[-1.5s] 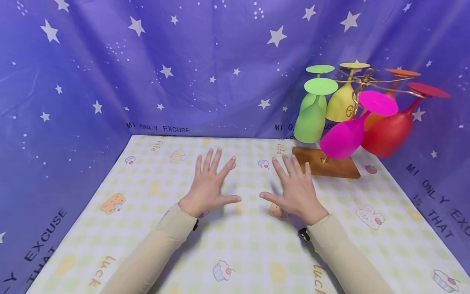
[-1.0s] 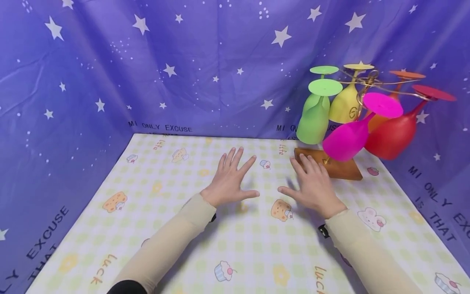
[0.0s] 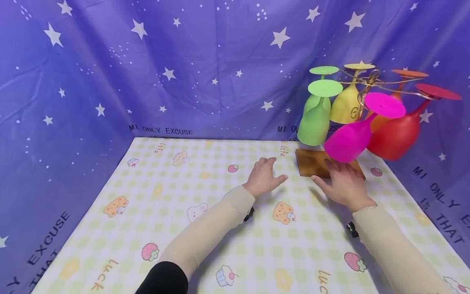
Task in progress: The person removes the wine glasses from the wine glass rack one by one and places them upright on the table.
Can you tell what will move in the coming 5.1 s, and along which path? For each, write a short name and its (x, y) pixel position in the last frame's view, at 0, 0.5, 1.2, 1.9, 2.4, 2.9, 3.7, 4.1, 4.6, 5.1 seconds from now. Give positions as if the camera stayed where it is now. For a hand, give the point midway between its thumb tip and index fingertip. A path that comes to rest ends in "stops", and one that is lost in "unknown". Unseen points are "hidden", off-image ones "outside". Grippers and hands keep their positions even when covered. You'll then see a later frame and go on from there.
left hand: (287, 167) (295, 168) (301, 171) (310, 174) (309, 172) (309, 173) (309, 173) (308, 170) (305, 170) (302, 170)
right hand: (325, 170) (334, 170) (348, 165) (358, 172) (359, 175) (358, 175) (358, 176) (358, 175) (356, 174) (353, 174)

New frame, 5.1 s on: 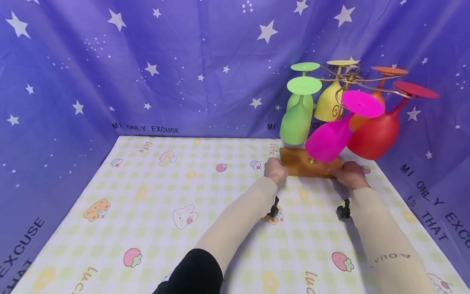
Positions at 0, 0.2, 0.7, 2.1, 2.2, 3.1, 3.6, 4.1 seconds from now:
gold wine glass rack with wooden base: (331, 123) (330, 122) (325, 122) (315, 122) (313, 122) (305, 122) (300, 122) (294, 122)
red plastic wine glass: (380, 130) (378, 129) (371, 129) (360, 131) (359, 131) (347, 131) (342, 131) (337, 131)
left hand: (291, 169) (290, 169) (286, 168) (277, 168) (276, 168) (268, 169) (264, 170) (260, 170)
right hand: (342, 172) (340, 171) (335, 172) (327, 171) (326, 171) (319, 173) (315, 173) (311, 172)

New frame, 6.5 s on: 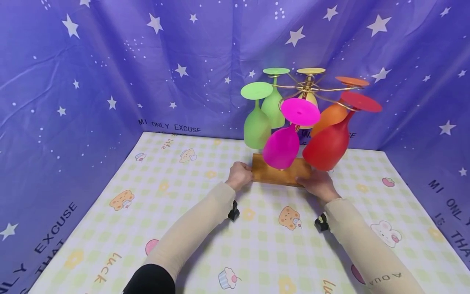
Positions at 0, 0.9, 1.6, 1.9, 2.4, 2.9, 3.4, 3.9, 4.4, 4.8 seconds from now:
gold wine glass rack with wooden base: (294, 128) (287, 129) (286, 129) (286, 129) (282, 129) (277, 129) (272, 128) (268, 129) (265, 128) (263, 128)
red plastic wine glass: (330, 140) (322, 140) (322, 141) (322, 141) (316, 141) (310, 141) (304, 140) (298, 141) (295, 140) (293, 140)
left hand: (257, 175) (251, 175) (251, 175) (251, 175) (248, 175) (243, 175) (240, 175) (237, 175) (233, 176) (232, 176)
right hand: (309, 169) (302, 169) (303, 169) (303, 169) (299, 169) (295, 171) (290, 171) (287, 172) (284, 172) (283, 173)

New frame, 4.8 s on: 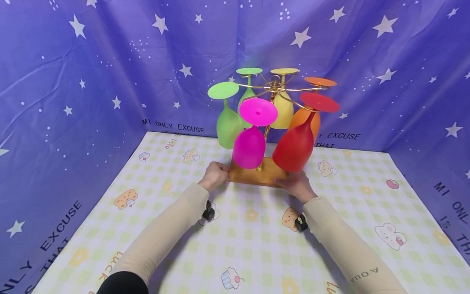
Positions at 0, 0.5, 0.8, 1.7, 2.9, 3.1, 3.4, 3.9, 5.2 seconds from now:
red plastic wine glass: (297, 141) (296, 141) (296, 142) (287, 140) stops
right hand: (286, 174) (286, 173) (286, 173) (279, 173) (285, 178) (284, 175) (293, 170) (308, 154) (324, 104)

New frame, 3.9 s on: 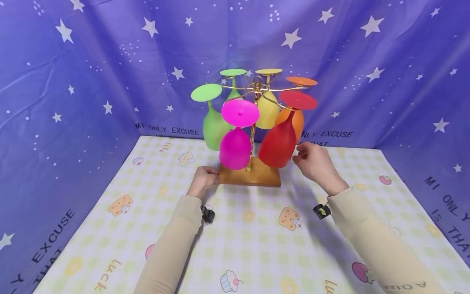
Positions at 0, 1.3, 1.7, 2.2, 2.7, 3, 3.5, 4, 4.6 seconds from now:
red plastic wine glass: (280, 139) (280, 139) (280, 138) (281, 142) (278, 143) (273, 143) (269, 142) (271, 140) (275, 134)
right hand: (302, 153) (315, 104) (312, 104) (312, 105) (306, 109) (301, 109) (296, 105) (293, 94) (301, 85)

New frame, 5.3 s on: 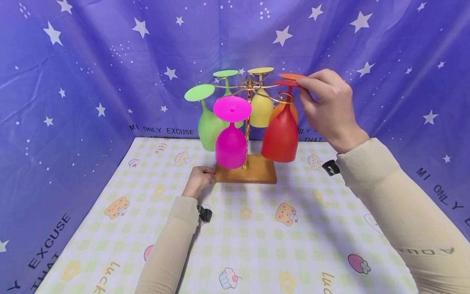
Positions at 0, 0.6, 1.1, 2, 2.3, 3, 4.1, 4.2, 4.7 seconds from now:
red plastic wine glass: (281, 131) (291, 139) (292, 146) (292, 160) (287, 164) (274, 176) (277, 180) stops
left hand: (220, 176) (220, 176) (220, 176) (220, 176) (221, 175) (225, 173) (255, 199) (259, 199) (267, 191)
right hand: (306, 81) (321, 92) (328, 101) (332, 120) (327, 127) (311, 143) (316, 151) (316, 151) (320, 157)

